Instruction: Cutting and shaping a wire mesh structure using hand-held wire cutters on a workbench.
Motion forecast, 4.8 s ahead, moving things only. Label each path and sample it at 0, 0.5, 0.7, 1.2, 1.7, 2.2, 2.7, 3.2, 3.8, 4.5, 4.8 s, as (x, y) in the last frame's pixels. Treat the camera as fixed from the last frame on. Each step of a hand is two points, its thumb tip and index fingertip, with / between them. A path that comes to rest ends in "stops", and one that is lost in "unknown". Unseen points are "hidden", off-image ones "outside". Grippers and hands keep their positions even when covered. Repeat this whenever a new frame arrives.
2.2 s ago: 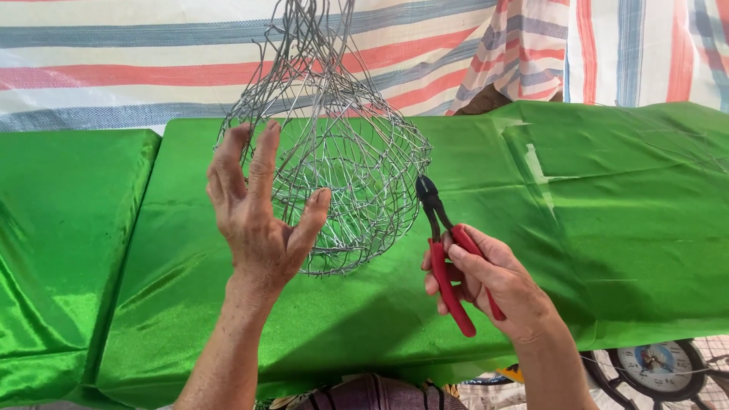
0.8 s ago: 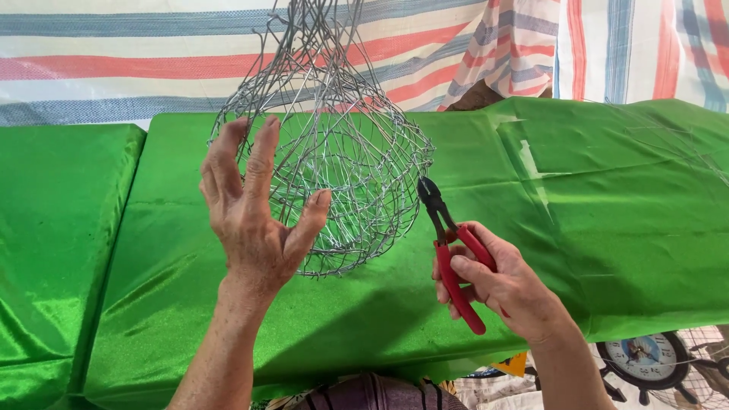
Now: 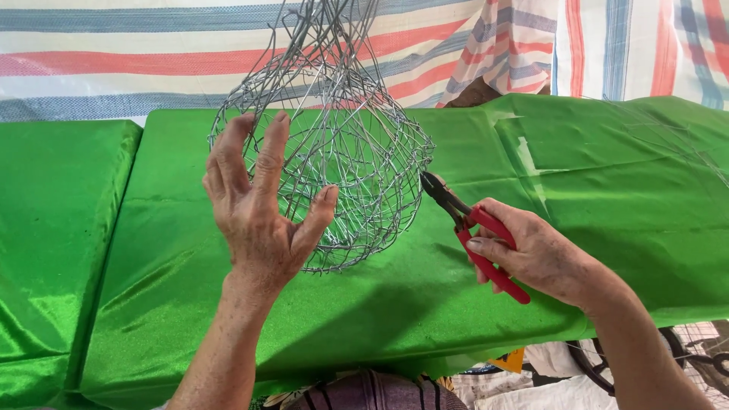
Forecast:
silver wire mesh cage: (326, 154) (322, 149) (323, 148) (324, 150) (325, 150) (326, 150) (326, 152) (326, 156) (321, 152) (311, 146) (313, 149)
red-handled wire cutters: (473, 231) (473, 247) (467, 250) (456, 251) (440, 238) (442, 238) (476, 250) (446, 291) (409, 309) (394, 302) (389, 300)
left hand: (330, 182)/(283, 120) (320, 182)/(271, 118) (320, 180)/(272, 120) (319, 181)/(271, 120) (323, 184)/(275, 123) (324, 183)/(276, 122) (323, 180)/(272, 119) (318, 226)/(247, 158) (308, 186)/(246, 135) (290, 172)/(232, 121) (295, 182)/(236, 130)
right hand: (469, 244)/(473, 244) (478, 262)/(460, 254) (471, 265)/(454, 256) (463, 260)/(445, 252) (442, 246)/(423, 239) (447, 243)/(424, 235) (476, 259)/(458, 246) (451, 303)/(437, 300) (417, 323)/(401, 317) (404, 315)/(389, 312) (398, 310)/(383, 307)

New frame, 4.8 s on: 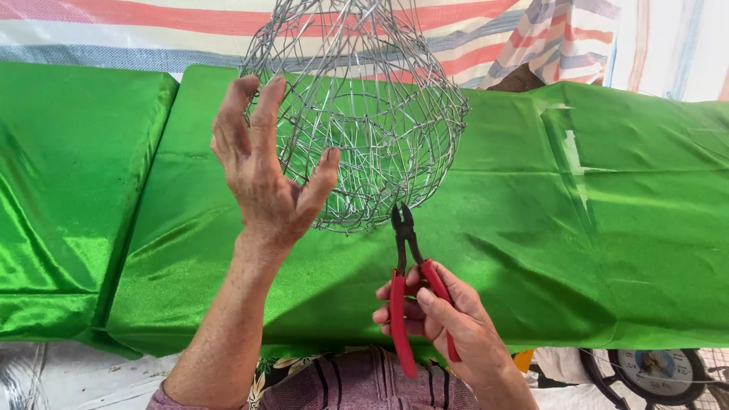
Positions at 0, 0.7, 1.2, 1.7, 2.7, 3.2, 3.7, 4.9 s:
silver wire mesh cage: (354, 112) (354, 118) (355, 117) (354, 117) (342, 118) (338, 115) (338, 117) (348, 118)
red-handled wire cutters: (413, 280) (426, 291) (409, 304) (402, 301) (374, 319) (362, 300) (358, 296) (452, 263)
left hand: (332, 145)/(278, 82) (330, 163)/(283, 102) (335, 163)/(283, 103) (334, 166)/(283, 103) (336, 166)/(280, 106) (334, 169)/(280, 109) (335, 171)/(281, 110) (304, 184)/(238, 114)
right hand: (422, 292)/(407, 287) (426, 295)/(407, 291) (415, 315)/(403, 314) (407, 311)/(398, 311) (381, 327)/(372, 324) (370, 301)/(353, 305) (368, 295)/(346, 297) (445, 270)/(436, 266)

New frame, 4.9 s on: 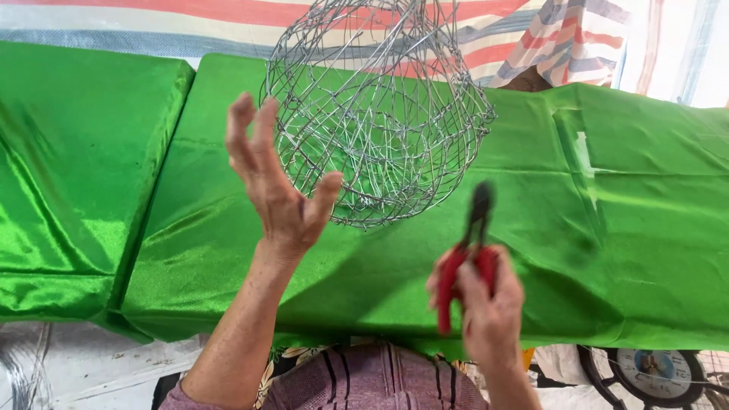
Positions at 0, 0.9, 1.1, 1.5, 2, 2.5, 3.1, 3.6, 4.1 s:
silver wire mesh cage: (378, 109) (371, 89) (379, 77) (369, 69) (374, 60) (371, 72) (367, 64) (366, 66) (369, 71)
red-handled wire cutters: (470, 256) (514, 128) (536, 103) (520, 87) (515, 67) (516, 69) (453, 239) (436, 225) (446, 225)
left hand: (332, 173)/(270, 102) (216, 76)/(242, 82) (215, 62)/(259, 75) (210, 42)/(261, 56) (242, 61)/(267, 76) (420, 67)/outside (422, 37)/outside (427, 50)/outside (433, 59)/outside
right hand: (463, 263)/(453, 259) (502, 137)/(510, 127) (521, 119)/(530, 107) (501, 103)/(515, 86) (494, 79)/(509, 66) (506, 77)/(519, 71) (461, 259)/(439, 248) (446, 235)/(427, 234) (456, 232)/(435, 233)

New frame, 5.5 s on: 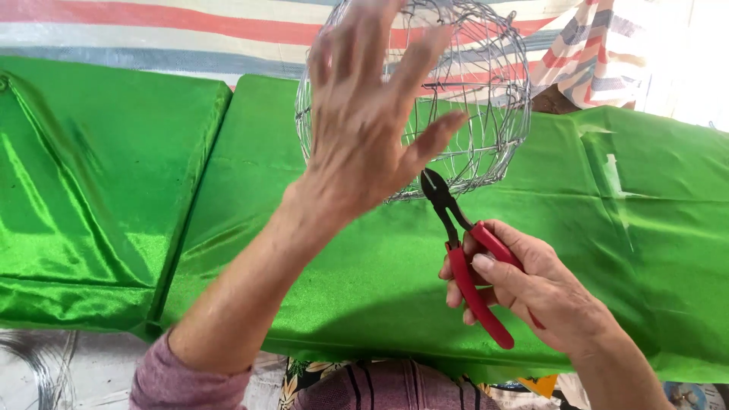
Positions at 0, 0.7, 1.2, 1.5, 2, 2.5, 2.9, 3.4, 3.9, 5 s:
silver wire mesh cage: (415, 93) (411, 97) (414, 98) (418, 101) (427, 112) (426, 114) (428, 117) (424, 117) (424, 116) (432, 121)
red-handled wire cutters: (469, 248) (453, 288) (427, 288) (432, 284) (489, 271) (486, 270) (490, 264) (489, 272) (478, 278) (479, 282)
left hand: (471, 110)/(438, 39) (421, 161)/(402, 133) (426, 163)/(409, 136) (425, 171)/(408, 143) (440, 195)/(426, 169) (436, 205)/(422, 182) (432, 213)/(419, 186) (426, 207)/(413, 194) (425, 208)/(413, 196) (430, 207)/(407, 212)
right hand: (475, 261)/(464, 257) (463, 295)/(442, 289) (436, 302)/(422, 292) (438, 309)/(424, 300) (502, 293)/(479, 284) (497, 282)/(484, 291) (500, 269)/(486, 284) (500, 268)/(474, 277) (490, 282)/(471, 283) (491, 278)/(464, 277)

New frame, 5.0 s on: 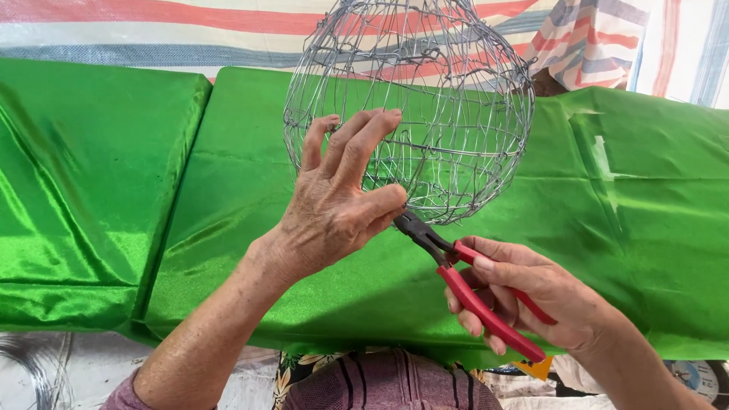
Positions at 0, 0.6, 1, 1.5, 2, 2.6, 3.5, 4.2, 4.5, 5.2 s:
silver wire mesh cage: (409, 107) (401, 98) (406, 82) (396, 61) (384, 68) (366, 69) (374, 64) (379, 66) (386, 66) (393, 69)
red-handled wire cutters: (464, 271) (458, 285) (497, 268) (494, 247) (485, 240) (492, 224) (478, 203) (470, 221) (506, 225) (498, 249)
left hand: (411, 196)/(388, 203) (413, 176)/(396, 181) (419, 168)/(387, 161) (407, 133)/(361, 131) (380, 113)/(349, 76) (363, 102)/(348, 54) (361, 80)/(353, 45) (366, 87)/(357, 56) (360, 88)/(352, 50) (357, 83)/(350, 57)
right hand: (475, 267)/(450, 267) (471, 300)/(450, 283) (498, 288)/(484, 279) (495, 268)/(486, 259) (486, 264)/(480, 255) (490, 249)/(486, 232) (488, 239)/(487, 215) (481, 261)/(476, 244) (507, 257)/(506, 245) (512, 260)/(488, 257)

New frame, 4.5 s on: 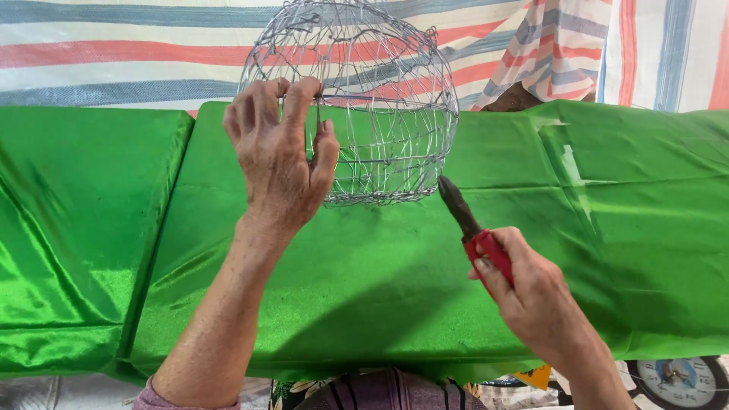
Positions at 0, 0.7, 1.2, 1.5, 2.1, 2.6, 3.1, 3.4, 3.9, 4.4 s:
silver wire mesh cage: (349, 100) (355, 102) (347, 108) (343, 109) (343, 111) (342, 117) (349, 123) (342, 110) (337, 112) (352, 125)
red-handled wire cutters: (477, 239) (467, 263) (440, 262) (441, 262) (445, 265) (439, 259) (456, 275) (449, 278) (447, 160) (503, 111)
left hand: (326, 121)/(315, 88) (321, 117)/(313, 95) (321, 121)/(312, 100) (320, 122)/(311, 101) (320, 122)/(311, 101) (320, 124)/(312, 104) (332, 134)/(323, 115) (311, 117)/(304, 105) (298, 134)/(306, 131) (251, 137)/(261, 136)
right hand: (480, 269)/(479, 258) (479, 273)/(458, 272) (454, 269)/(435, 268) (456, 269)/(428, 263) (459, 271)/(432, 266) (443, 262)/(421, 257) (469, 272)/(445, 274) (451, 287)/(433, 280) (441, 155)/(443, 155) (498, 125)/(495, 114)

